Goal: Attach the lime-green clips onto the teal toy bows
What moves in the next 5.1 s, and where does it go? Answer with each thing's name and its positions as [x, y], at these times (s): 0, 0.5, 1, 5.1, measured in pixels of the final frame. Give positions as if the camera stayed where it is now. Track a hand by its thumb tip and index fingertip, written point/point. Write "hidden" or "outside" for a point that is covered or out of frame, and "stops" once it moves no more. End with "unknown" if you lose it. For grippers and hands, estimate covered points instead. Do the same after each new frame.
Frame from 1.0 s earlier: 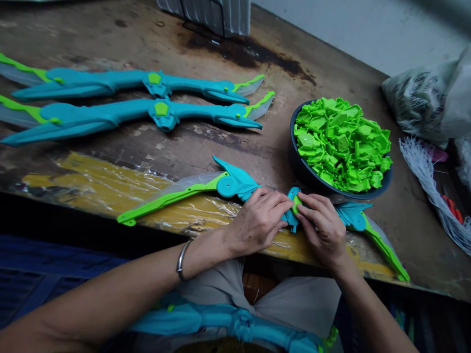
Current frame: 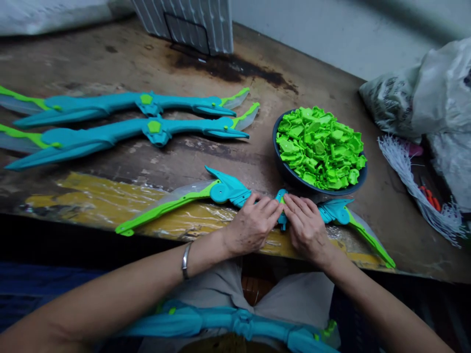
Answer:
teal toy bow: [282, 208] [287, 212] [296, 265] hidden
left hand: [276, 219]/[284, 206] [278, 222]/[283, 206] [258, 265]/[265, 248] unknown
right hand: [296, 220]/[281, 204] [304, 223]/[302, 207] [329, 289]/[323, 263] [266, 350]/[261, 339]

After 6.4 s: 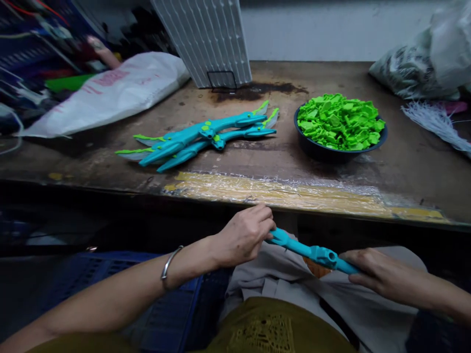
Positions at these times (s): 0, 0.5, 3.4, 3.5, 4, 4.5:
teal toy bow: [324, 256] [319, 258] [309, 182] [314, 177] [316, 174] [310, 171]
left hand: [270, 228]/[271, 233] [249, 216]/[249, 210] unknown
right hand: [347, 277]/[335, 269] [338, 279]/[328, 269] [409, 201]/[406, 198] [395, 197]/[392, 198] [347, 142]/[352, 142] [354, 130]/[352, 132]

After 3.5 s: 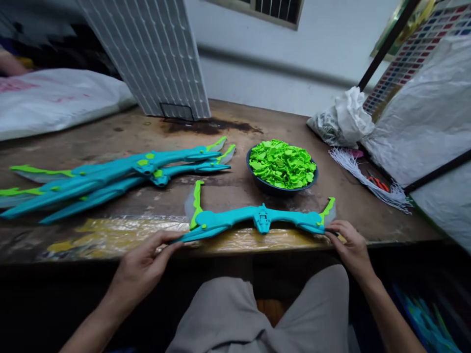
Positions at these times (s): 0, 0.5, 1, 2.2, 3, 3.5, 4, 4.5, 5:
teal toy bow: [262, 218] [262, 216] [256, 214] [256, 214] [253, 215] [252, 214] [251, 214] [254, 213] [259, 213]
lime-green clip: hidden hidden [296, 174] [262, 226] [260, 214] [260, 214] [259, 214] [261, 216] [259, 213]
left hand: [184, 237]/[183, 238] [193, 240]/[196, 232] [212, 245]/[219, 246] [261, 233]/[260, 232] [245, 214]/[249, 214] [245, 214]/[248, 214] [245, 214]/[249, 213] [255, 218]/[261, 211] [254, 223]/[262, 214]
right hand: [327, 230]/[325, 231] [291, 181]/[295, 181] [293, 173]/[292, 175] [262, 232]/[258, 220] [262, 219]/[259, 215] [263, 220]/[259, 216] [264, 220]/[258, 216] [267, 222]/[260, 214] [271, 229]/[261, 215]

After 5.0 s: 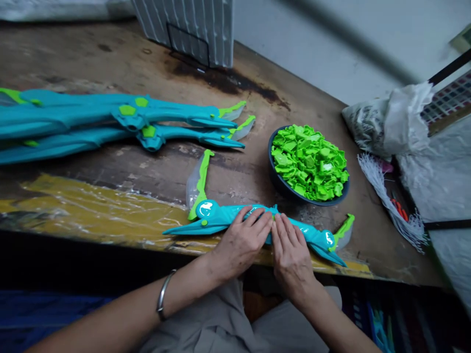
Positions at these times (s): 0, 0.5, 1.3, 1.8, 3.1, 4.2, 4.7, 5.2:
teal toy bow: [272, 224] [268, 223] [268, 238] [267, 222] [264, 214] [268, 216] stops
lime-green clip: hidden hidden [329, 174] [271, 218] [267, 212] [269, 211] [268, 214] [267, 215]
left hand: [261, 231]/[273, 220] [227, 213]/[236, 206] [224, 218]/[224, 223] [244, 207]/[253, 209] [259, 232]/[267, 216] [255, 225]/[268, 212] [267, 210]/[258, 206] [263, 213]/[256, 207]
right hand: [279, 244]/[271, 222] [318, 186]/[320, 185] [335, 174]/[327, 170] [274, 212]/[269, 209] [279, 228]/[270, 206] [281, 231]/[267, 209] [269, 209]/[272, 216] [265, 210]/[272, 212]

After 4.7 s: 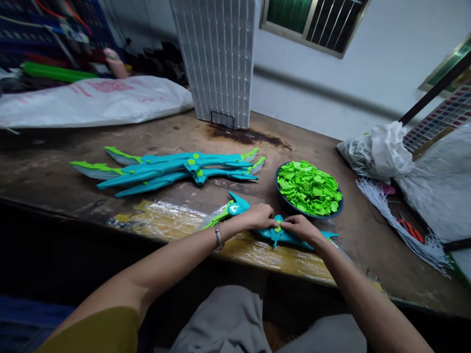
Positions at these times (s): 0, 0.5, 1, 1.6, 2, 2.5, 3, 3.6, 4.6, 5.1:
teal toy bow: [277, 230] [276, 231] [277, 230] [277, 230] [304, 256] [302, 296] [330, 333] [273, 212] [175, 155] [180, 149]
left hand: [276, 224]/[269, 222] [273, 227]/[268, 223] [267, 208]/[266, 205] [215, 227]/[221, 208] [212, 245]/[222, 224] [206, 281]/[217, 262] [184, 332]/[222, 272] [161, 331]/[197, 276] [156, 173]/[156, 166] [178, 159]/[187, 165]
right hand: [278, 223]/[281, 230] [275, 225]/[281, 228] [286, 237]/[290, 231] [312, 249]/[314, 232] [252, 251]/[254, 228] [241, 282]/[246, 258] [252, 298]/[260, 265] unknown

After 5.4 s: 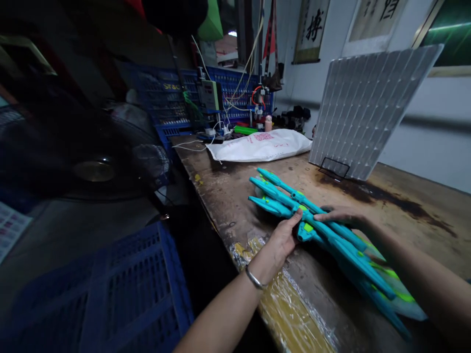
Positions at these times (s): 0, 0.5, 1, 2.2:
teal toy bow: [303, 215] [283, 231] hidden hidden
teal toy bow: [298, 198] [291, 213] hidden hidden
teal toy bow: [306, 230] [283, 252] hidden hidden
left hand: [304, 208]/[305, 213] [293, 235]/[294, 228] unknown
right hand: [313, 219]/[313, 219] [294, 251]/[296, 238] unknown

